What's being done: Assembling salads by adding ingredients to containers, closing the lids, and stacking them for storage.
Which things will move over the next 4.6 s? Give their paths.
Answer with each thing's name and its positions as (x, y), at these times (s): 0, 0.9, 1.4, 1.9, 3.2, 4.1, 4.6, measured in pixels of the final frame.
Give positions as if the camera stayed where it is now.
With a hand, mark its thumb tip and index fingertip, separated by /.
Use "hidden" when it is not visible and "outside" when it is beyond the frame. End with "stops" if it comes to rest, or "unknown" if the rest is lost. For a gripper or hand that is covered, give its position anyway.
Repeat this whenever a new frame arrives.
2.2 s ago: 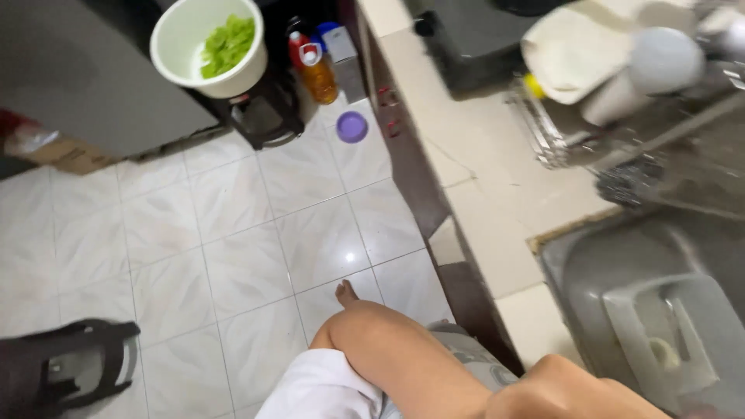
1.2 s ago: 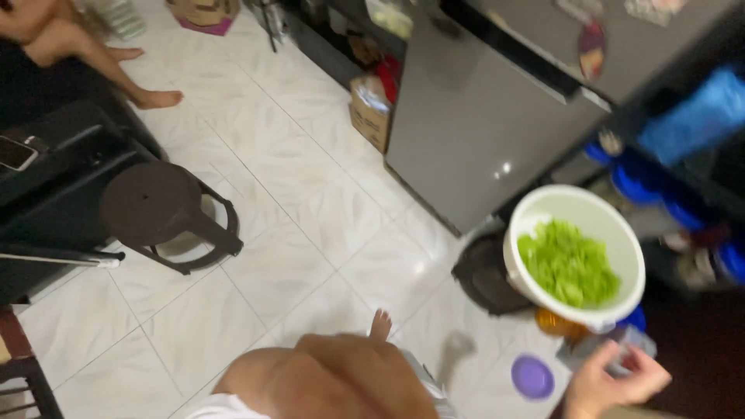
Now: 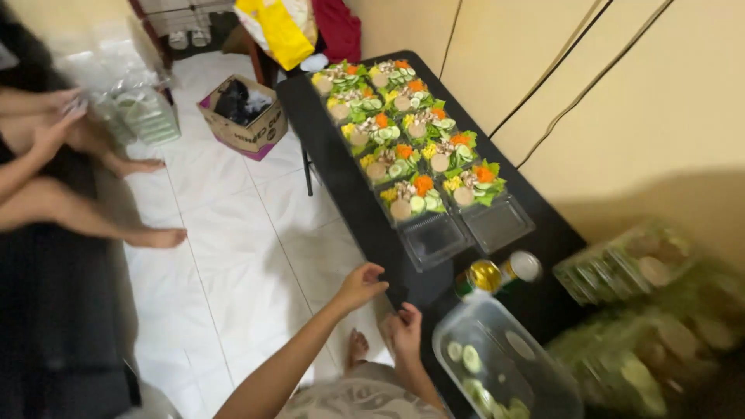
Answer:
clear clamshell salad container: (414, 203) (420, 175) (425, 173) (397, 216) (385, 215) (421, 211) (413, 167)
left hand: (387, 286)/(383, 274) (393, 170)/(384, 180) (396, 186)/(388, 183) (383, 205)/(383, 200) (378, 191)/(381, 189) (361, 153)/(353, 153) (360, 137)/(355, 150)
right hand: (391, 320)/(402, 309) (391, 180)/(403, 176) (410, 181)/(420, 178) (431, 228)/(434, 232) (414, 246)/(414, 247) (405, 203)/(428, 193) (380, 144)/(400, 138)

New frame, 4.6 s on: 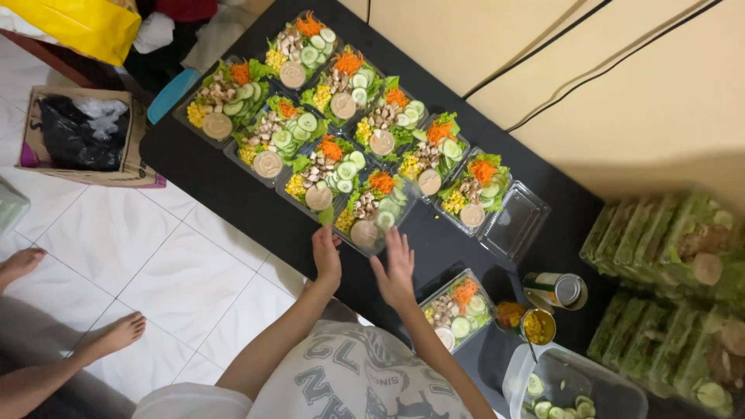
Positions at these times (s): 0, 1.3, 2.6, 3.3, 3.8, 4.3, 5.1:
clear clamshell salad container: (377, 212) (353, 282) (346, 283) (457, 333) (461, 322) (434, 322) (450, 317)
left hand: (330, 225)/(325, 231) (328, 259)/(311, 257) (313, 304)/(332, 247) (447, 293)/(485, 298) (472, 329)/(468, 285) (454, 347)/(455, 284) (466, 358)/(498, 316)
right hand: (377, 259)/(396, 232) (404, 277)/(396, 282) (369, 322)/(392, 270) (438, 376)/(469, 381) (468, 361)/(477, 360) (485, 330)/(480, 327) (447, 354)/(447, 350)

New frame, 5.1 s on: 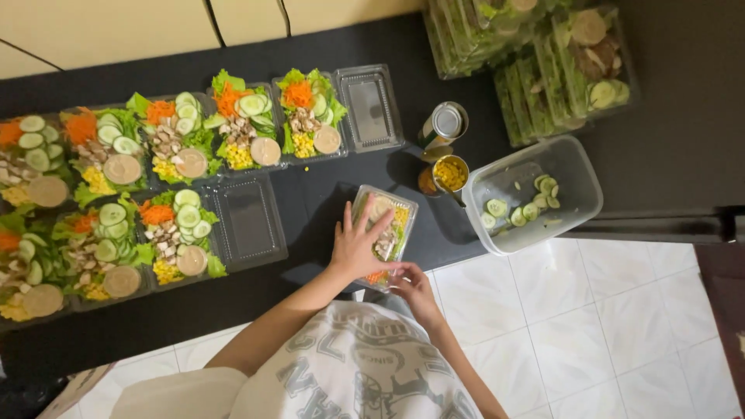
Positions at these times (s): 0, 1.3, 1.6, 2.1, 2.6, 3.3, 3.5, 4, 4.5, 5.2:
clear clamshell salad container: hidden hidden hidden hidden hidden (355, 234) (333, 213) (454, 121) (472, 112) (462, 123)
clear clamshell salad container: (380, 237) (383, 230) (382, 234) (381, 232) (381, 227) (357, 220) (333, 199) (465, 113) (489, 103) (483, 109)
clear clamshell salad container: (177, 237) (177, 237) (177, 237) (177, 237) (177, 237) (177, 237) (177, 237) (177, 237) (177, 237) (200, 253)
tall green can: (442, 125) (442, 125) (442, 125) (442, 125) (430, 94) (393, 14) stops
open can of corn with spoon: (449, 173) (449, 173) (449, 173) (449, 173) (449, 173) (450, 171) (434, 204) (412, 245) stops
left hand: (400, 267)/(394, 211) (414, 253)/(418, 198) (410, 259)/(416, 200) (406, 261)/(408, 194) (388, 240)/(350, 188) (353, 229)/(331, 219) (337, 201)/(320, 184) (473, 104)/(445, 105) (478, 100)/(442, 111) (286, 293)/(275, 286)
right hand: (398, 269)/(396, 265) (394, 278)/(404, 264) (426, 208)/(416, 208) (446, 229)/(445, 231) (424, 108)/(442, 70) (434, 200)/(458, 139) (428, 221)/(451, 167) (464, 262)/(469, 238) (505, 217)/(503, 211) (307, 185)/(298, 183)

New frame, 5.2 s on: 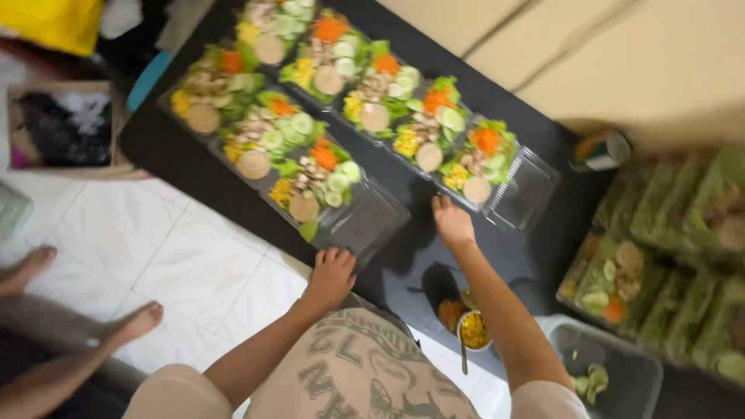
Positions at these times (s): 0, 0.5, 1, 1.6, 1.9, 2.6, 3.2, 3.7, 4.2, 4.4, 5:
clear clamshell salad container: (317, 184) (309, 197) (310, 190) (308, 190) (304, 192) (300, 193) (359, 259) (371, 256) (371, 261) stops
left hand: (354, 273)/(350, 260) (309, 282)/(322, 259) (299, 234)/(302, 228) (290, 232)/(260, 219) (289, 247)/(270, 226) (274, 216)/(253, 213) (325, 267)/(307, 238) (362, 283)/(355, 237) (372, 268)/(351, 253) (365, 261)/(353, 251) (355, 238)/(348, 239)
right hand: (443, 214)/(436, 205) (440, 198)/(436, 196) (586, 355)/(589, 351) (521, 264)/(530, 253) (374, 221)/(386, 200) (314, 168)/(333, 152) (390, 248)/(404, 235) (421, 222)/(396, 226) (412, 218)/(401, 226) (412, 213)/(394, 228) (399, 228)/(404, 217)

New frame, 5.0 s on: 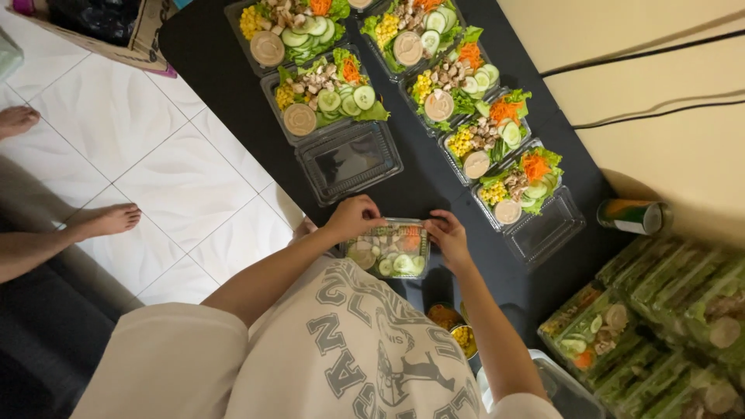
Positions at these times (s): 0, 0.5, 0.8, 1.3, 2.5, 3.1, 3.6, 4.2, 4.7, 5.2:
clear clamshell salad container: (388, 249) (386, 253) (386, 252) (412, 238) (580, 304) (612, 343) stops
clear clamshell salad container: (325, 97) (325, 97) (325, 97) (325, 97) (325, 97) (326, 115) (350, 188) (344, 185) (348, 190) (384, 251)
clear clamshell salad container: (287, 29) (287, 29) (287, 29) (287, 29) (287, 29) (287, 29) (332, 118) stops
left hand: (387, 223)/(377, 221) (354, 221)/(362, 215) (351, 230)/(365, 219) (376, 269)/(392, 203) (492, 336)/(515, 257) (349, 225)/(370, 193) (333, 197)/(332, 171) (327, 191)/(292, 163) (329, 198)/(300, 176) (374, 244)/(369, 217)
right hand: (426, 225)/(433, 216) (429, 237)/(429, 232) (430, 255)/(434, 226) (434, 277)/(453, 215) (559, 318)/(567, 315) (586, 371)/(583, 381) (613, 331)/(634, 354) (401, 181)/(392, 184) (393, 176)/(391, 171) (430, 233)/(426, 224)

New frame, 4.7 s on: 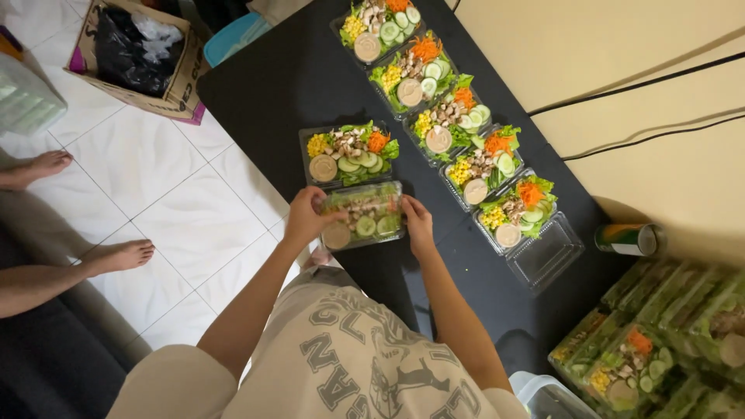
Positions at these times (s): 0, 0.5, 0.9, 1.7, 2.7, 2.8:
clear clamshell salad container: (362, 216) (396, 274) (402, 282) (404, 281) (465, 268) (501, 276)
left hand: (348, 217)/(322, 199) (388, 262)/(383, 238) (393, 270)/(384, 258) (383, 249)/(380, 246) (432, 279)/(461, 219) (460, 280)/(497, 222)
right hand: (404, 201)/(402, 198) (440, 254)/(436, 247) (442, 260)/(439, 256) (444, 262)/(449, 259) (509, 308)/(507, 295) (527, 321)/(532, 312)

